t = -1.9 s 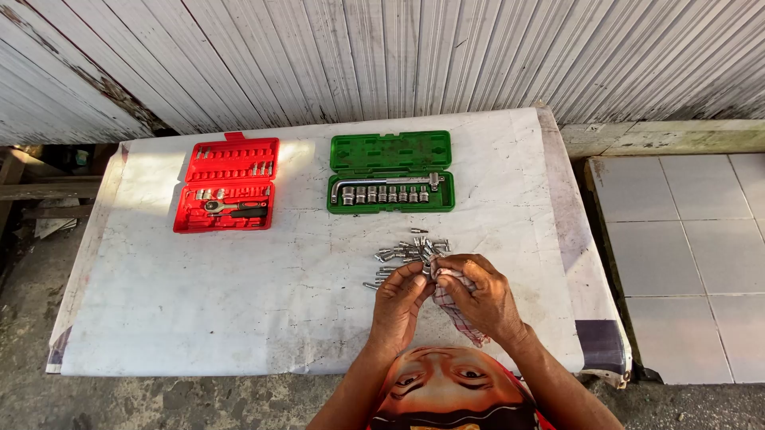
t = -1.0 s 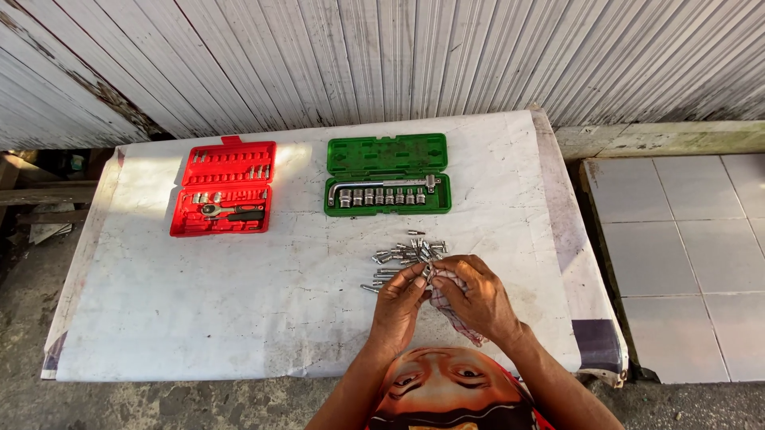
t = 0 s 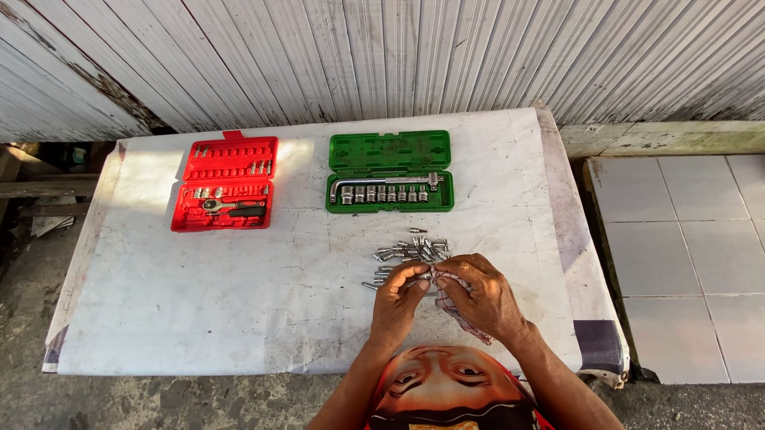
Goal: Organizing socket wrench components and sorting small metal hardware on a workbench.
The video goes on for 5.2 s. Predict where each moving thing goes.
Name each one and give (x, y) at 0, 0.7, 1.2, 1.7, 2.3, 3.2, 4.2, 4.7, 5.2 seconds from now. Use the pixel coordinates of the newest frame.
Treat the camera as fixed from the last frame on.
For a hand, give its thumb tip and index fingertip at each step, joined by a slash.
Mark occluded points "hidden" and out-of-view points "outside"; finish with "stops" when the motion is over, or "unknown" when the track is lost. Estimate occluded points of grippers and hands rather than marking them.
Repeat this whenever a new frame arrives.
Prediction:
left hand: (426, 283)/(427, 269) (419, 278)/(427, 267) (420, 280)/(424, 268) (420, 279)/(427, 266) (414, 276)/(419, 264) stops

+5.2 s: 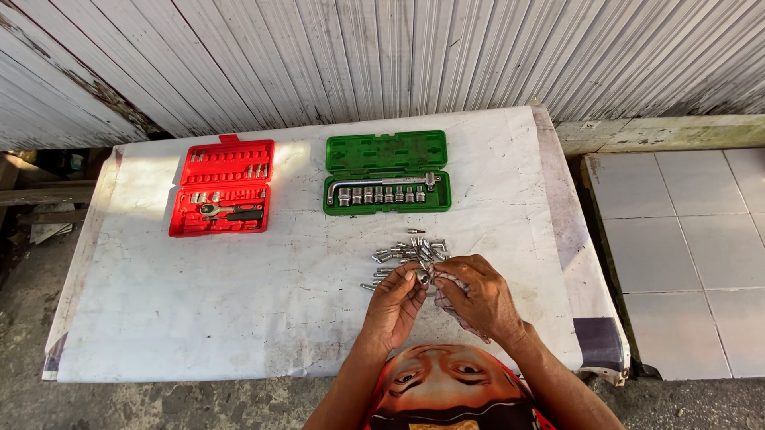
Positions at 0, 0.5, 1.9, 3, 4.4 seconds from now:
left hand: (409, 275)/(415, 268) (415, 279)/(415, 265) (423, 284)/(418, 265) (422, 285)/(425, 269) (417, 281)/(419, 267)

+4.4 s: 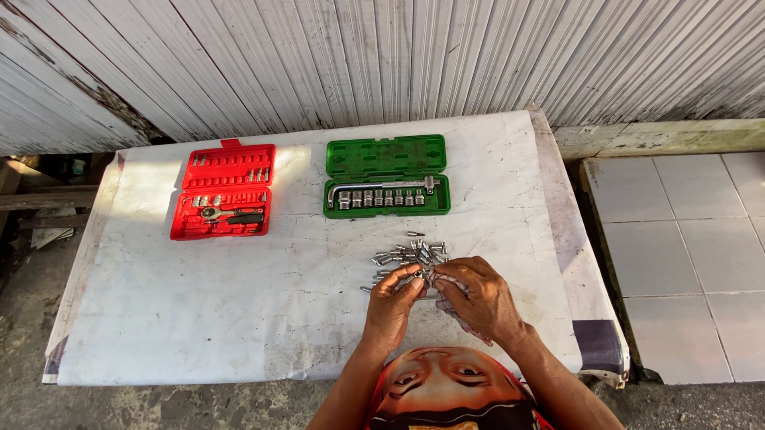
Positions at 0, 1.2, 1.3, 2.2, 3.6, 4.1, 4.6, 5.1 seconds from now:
small chrome socket: (422, 274) (419, 273) (422, 275) (420, 280) (423, 282) (421, 284) (425, 281) (410, 285)
red and white checkered cloth: (452, 303) (451, 303) (449, 303) (445, 302) (448, 307) (451, 308) (448, 307) (423, 312)
left hand: (417, 282)/(419, 268) (411, 280)/(411, 267) (415, 282)/(413, 272) (410, 279)/(416, 269) (416, 287)/(418, 276) (412, 288)/(414, 275) (421, 290)/(419, 281) (402, 293)/(410, 284)
right hand: (441, 285)/(440, 269) (440, 284)/(440, 268) (436, 288)/(435, 270) (435, 289)/(434, 272) (435, 290)/(432, 274) (436, 293)/(435, 276) (436, 292)/(436, 276) (412, 299)/(413, 283)

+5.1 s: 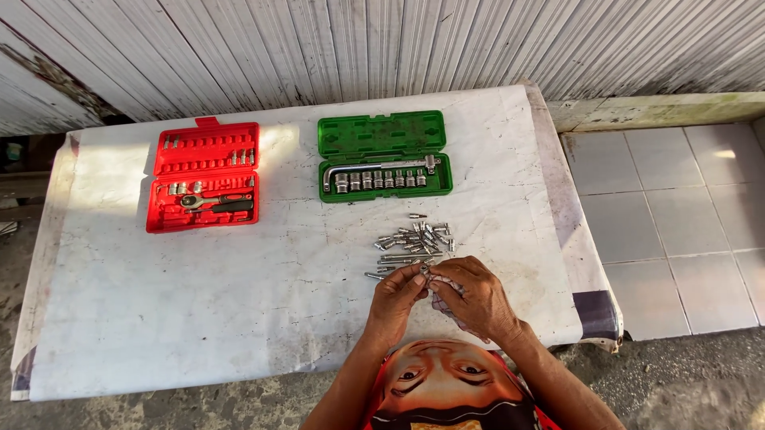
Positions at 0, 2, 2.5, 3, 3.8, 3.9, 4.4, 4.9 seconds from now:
small chrome socket: (424, 270) (406, 286) (329, 271) (231, 201) (232, 194) stops
red and white checkered cloth: (447, 297) (423, 237) stops
left hand: (418, 278)/(424, 268) (400, 291)/(398, 278) (323, 272)/(312, 255) (231, 215)/(214, 193) (219, 211)/(201, 177) (220, 210)/(203, 177) (212, 208)/(197, 180) (221, 198)/(201, 171)
right hand: (435, 286)/(435, 269) (417, 295)/(409, 275) (339, 278)/(335, 256) (239, 216)/(242, 198) (237, 207)/(239, 192) (237, 206)/(238, 191) (244, 206)/(245, 192) (247, 206)/(245, 190)

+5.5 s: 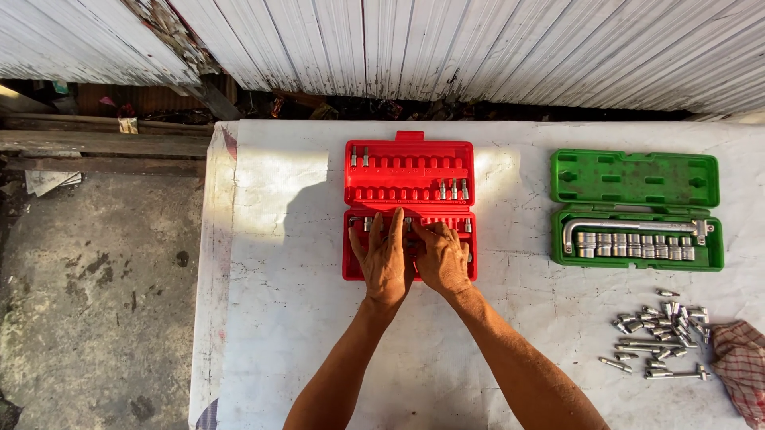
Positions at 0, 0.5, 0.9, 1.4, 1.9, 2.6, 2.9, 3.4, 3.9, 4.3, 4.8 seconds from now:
left hand: (396, 239)/(397, 209) (390, 243)/(377, 210) (382, 241)/(376, 210) (381, 245)/(369, 214) (388, 253)/(374, 214) (384, 252)/(386, 212) (386, 253)/(383, 212) (387, 247)/(385, 208) (387, 249)/(383, 209) stops
right hand: (422, 252)/(416, 223) (412, 246)/(411, 229) (408, 246)/(408, 231) (400, 242)/(407, 231) (402, 237)/(405, 225) (420, 244)/(409, 228) (421, 242)/(411, 228) (417, 246)/(409, 225) (401, 238)/(407, 224) (402, 240)/(411, 224) (412, 242)/(409, 224)

